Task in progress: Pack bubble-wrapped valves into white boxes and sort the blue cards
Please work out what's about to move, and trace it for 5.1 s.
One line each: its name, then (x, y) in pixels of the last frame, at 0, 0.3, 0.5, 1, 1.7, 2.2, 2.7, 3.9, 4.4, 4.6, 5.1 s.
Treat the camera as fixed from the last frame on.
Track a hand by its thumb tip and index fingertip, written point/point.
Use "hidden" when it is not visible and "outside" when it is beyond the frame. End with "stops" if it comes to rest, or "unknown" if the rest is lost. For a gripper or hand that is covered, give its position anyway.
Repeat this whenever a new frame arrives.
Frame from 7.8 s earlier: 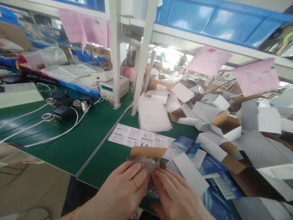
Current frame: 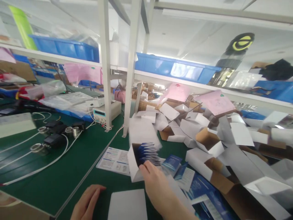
open white card box: (140, 164) (138, 166) (141, 174) stops
thick stack of blue cards: (148, 154) (141, 161) (141, 161) (141, 155) (138, 155) (138, 157) (137, 158) (141, 162) stops
blue card: (171, 165) (171, 165) (171, 165) (171, 165) (143, 153) hidden hidden hidden hidden hidden hidden
blue card: (185, 177) (185, 177) (185, 177) (185, 177) (185, 177) (185, 177) (181, 169) hidden hidden hidden hidden
left hand: (97, 193)/(103, 191) (107, 188)/(105, 176) (122, 178)/(120, 157) (137, 162)/(142, 149) (134, 153)/(137, 147) (136, 155)/(137, 153) (138, 153)/(135, 154) (142, 156)/(141, 152) stops
right hand: (148, 175)/(140, 174) (154, 173)/(147, 175) (177, 157)/(176, 150) (172, 161)/(174, 156) (151, 148)/(149, 152) (170, 151)/(171, 148) (172, 152)/(176, 155) (196, 185)/(198, 180) (191, 194)/(192, 186) (189, 190)/(191, 188) (188, 197)/(187, 186)

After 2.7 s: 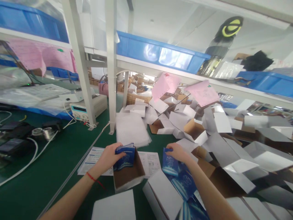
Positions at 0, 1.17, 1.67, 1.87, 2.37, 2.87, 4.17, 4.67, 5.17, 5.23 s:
thick stack of blue cards: (125, 157) (130, 161) (130, 160) (130, 160) (129, 160) (129, 160) (134, 164) (129, 154) stops
blue folded leaflet card: hidden hidden hidden hidden hidden (177, 148) (176, 164) (170, 153) (165, 135) (163, 136)
blue card: hidden hidden hidden hidden hidden (183, 168) (192, 176) (179, 172) (170, 155) (167, 157)
left hand: (125, 152)/(123, 153) (130, 155)/(129, 150) (131, 155)/(129, 150) (131, 155)/(129, 149) (131, 155)/(128, 148) (133, 155)/(129, 149) (132, 156)/(137, 149) (147, 165)/(152, 168) (166, 154)/(162, 145) (166, 151)/(163, 143)
right hand: (162, 146)/(166, 149) (185, 175)/(186, 170) (180, 184)/(181, 176) (178, 181)/(180, 178) (177, 188)/(177, 177) (183, 153)/(185, 155) (180, 159)/(184, 162) (171, 159)/(171, 150) (170, 144)/(169, 144) (168, 144)/(166, 144)

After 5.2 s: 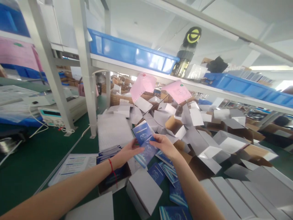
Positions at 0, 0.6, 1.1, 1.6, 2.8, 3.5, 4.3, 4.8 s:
blue folded leaflet card: (143, 134) (138, 140) (139, 146) (139, 153) (150, 141) (151, 142) (143, 140) (144, 150)
blue card: (147, 153) (143, 171) (159, 165) (154, 166) (159, 157) (158, 156) (156, 161) (155, 163)
left hand: (145, 148)/(144, 141) (135, 134)/(142, 136) (137, 134)/(144, 141) unknown
right hand: (147, 141)/(147, 142) (144, 153)/(145, 145) (158, 145)/(155, 133) (149, 148)/(147, 143) (161, 140)/(159, 141) (159, 140)/(158, 141) (156, 142)/(157, 145) (149, 142)/(152, 145)

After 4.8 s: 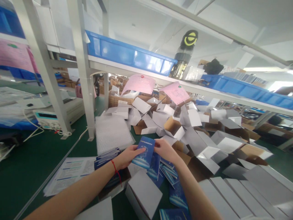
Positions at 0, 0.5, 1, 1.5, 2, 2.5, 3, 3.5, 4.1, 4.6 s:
blue folded leaflet card: (144, 152) (140, 150) (140, 147) (139, 147) hidden hidden hidden hidden hidden hidden
blue card: (154, 166) (152, 151) (140, 146) (139, 146) hidden hidden hidden hidden hidden hidden
bunch of blue cards: (170, 174) (170, 174) (169, 171) (173, 168) (147, 156) (145, 151) (150, 157) (146, 147) (142, 149) (146, 150)
left hand: (146, 148)/(147, 147) (143, 143)/(145, 147) (143, 149)/(144, 146) (142, 144)/(145, 146) (142, 141)/(146, 148) (146, 152)/(146, 150) (148, 160)/(148, 158) (142, 143)/(144, 144) (145, 148)/(145, 146) (140, 141)/(144, 143)
right hand: (148, 145)/(151, 147) (154, 136)/(156, 139) (161, 158)/(163, 156) (166, 165)/(168, 163) (158, 162)/(147, 157) (166, 142)/(161, 133) (159, 140)/(160, 140) (153, 140)/(153, 143) (153, 135)/(154, 144) (154, 136)/(158, 143)

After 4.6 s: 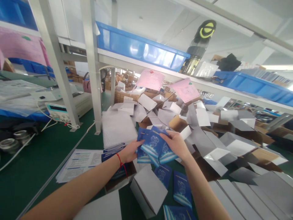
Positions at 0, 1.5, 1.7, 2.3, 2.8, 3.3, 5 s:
bunch of blue cards: (155, 147) (150, 141) (146, 144) (146, 143) (147, 143) (147, 144) (151, 147)
blue card: (163, 175) (163, 175) (163, 175) (163, 175) (164, 174) (157, 154) hidden
blue card: (182, 189) (182, 189) (182, 189) (182, 189) (182, 189) (182, 189) (152, 153)
left hand: (147, 137)/(150, 140) (150, 143)/(150, 142) (149, 145)/(150, 144) (148, 143)/(149, 141) (148, 142)/(149, 142) (150, 142)/(151, 145) (152, 147)/(153, 147)
right hand: (161, 133)/(165, 140) (157, 143)/(161, 151) (148, 147)/(152, 156) (162, 166)/(165, 165) (161, 168)/(163, 167) (162, 141)/(163, 143) (171, 170)/(170, 163)

